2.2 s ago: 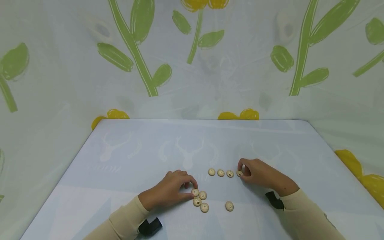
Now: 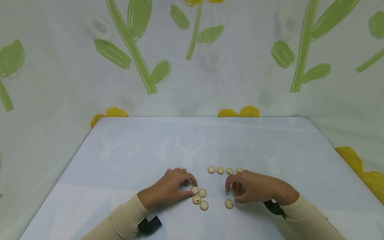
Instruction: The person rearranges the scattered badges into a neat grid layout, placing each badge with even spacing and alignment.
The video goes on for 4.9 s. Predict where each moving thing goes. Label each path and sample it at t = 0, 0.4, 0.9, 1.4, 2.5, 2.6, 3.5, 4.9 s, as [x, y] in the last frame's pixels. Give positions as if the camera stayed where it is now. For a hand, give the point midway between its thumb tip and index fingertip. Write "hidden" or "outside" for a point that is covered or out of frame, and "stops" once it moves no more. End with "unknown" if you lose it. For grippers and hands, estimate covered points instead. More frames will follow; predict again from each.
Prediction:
round wooden button badge: [229, 203] [229, 203] [229, 203] [229, 203] [222, 199] [220, 198] [212, 180] [210, 179]
right hand: [231, 200] [229, 203] [228, 205] [227, 206] [221, 202] [219, 200] [210, 182] [227, 177]

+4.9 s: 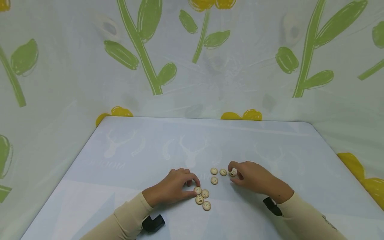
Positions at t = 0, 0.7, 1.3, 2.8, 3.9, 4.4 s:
round wooden button badge with dark mark: hidden [242, 174] [241, 175] [233, 181] hidden [235, 182]
right hand: [230, 178] [241, 177] [241, 179] [232, 183] [215, 193] [208, 204]

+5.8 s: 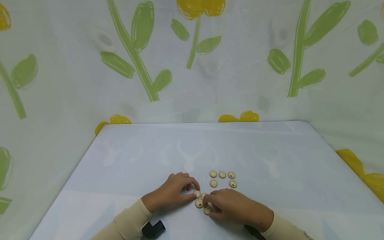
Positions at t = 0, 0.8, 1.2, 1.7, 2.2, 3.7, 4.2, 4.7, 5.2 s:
round wooden button badge: [207, 210] [208, 210] [208, 210] [207, 209] [208, 207] [210, 203] [212, 197] [216, 191] [219, 186]
right hand: [205, 213] [206, 212] [206, 212] [204, 210] [206, 208] [209, 204] [211, 199] [214, 192] [218, 188]

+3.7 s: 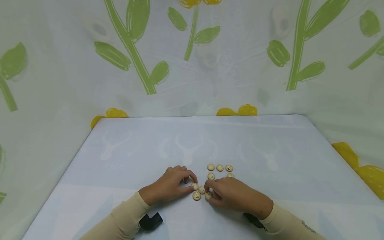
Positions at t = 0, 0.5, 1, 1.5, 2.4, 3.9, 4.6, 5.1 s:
round wooden button badge: [208, 196] [210, 191] [214, 185] [216, 180] [221, 177] stops
right hand: [207, 197] [209, 193] [212, 185] [216, 182] [220, 179] stops

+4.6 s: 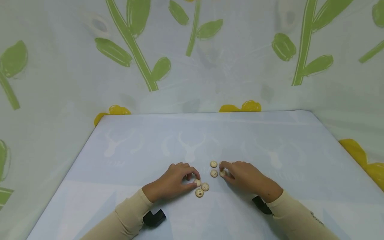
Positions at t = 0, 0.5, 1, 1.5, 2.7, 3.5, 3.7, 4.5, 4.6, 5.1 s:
right hand: [222, 176] [221, 176] [222, 175] [218, 177] [208, 189] [204, 193] [203, 193] [206, 193] stops

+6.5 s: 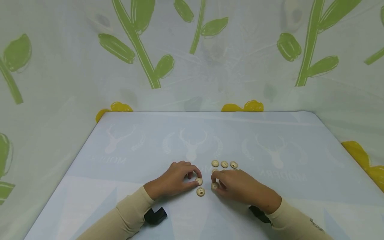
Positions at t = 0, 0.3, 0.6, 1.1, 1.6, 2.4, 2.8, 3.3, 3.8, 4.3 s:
round wooden button badge: [214, 186] [219, 181] [222, 181] [227, 180] [231, 179] [234, 182] [235, 183] stops
right hand: [214, 188] [218, 183] [222, 183] [226, 182] [231, 181] [233, 184] stops

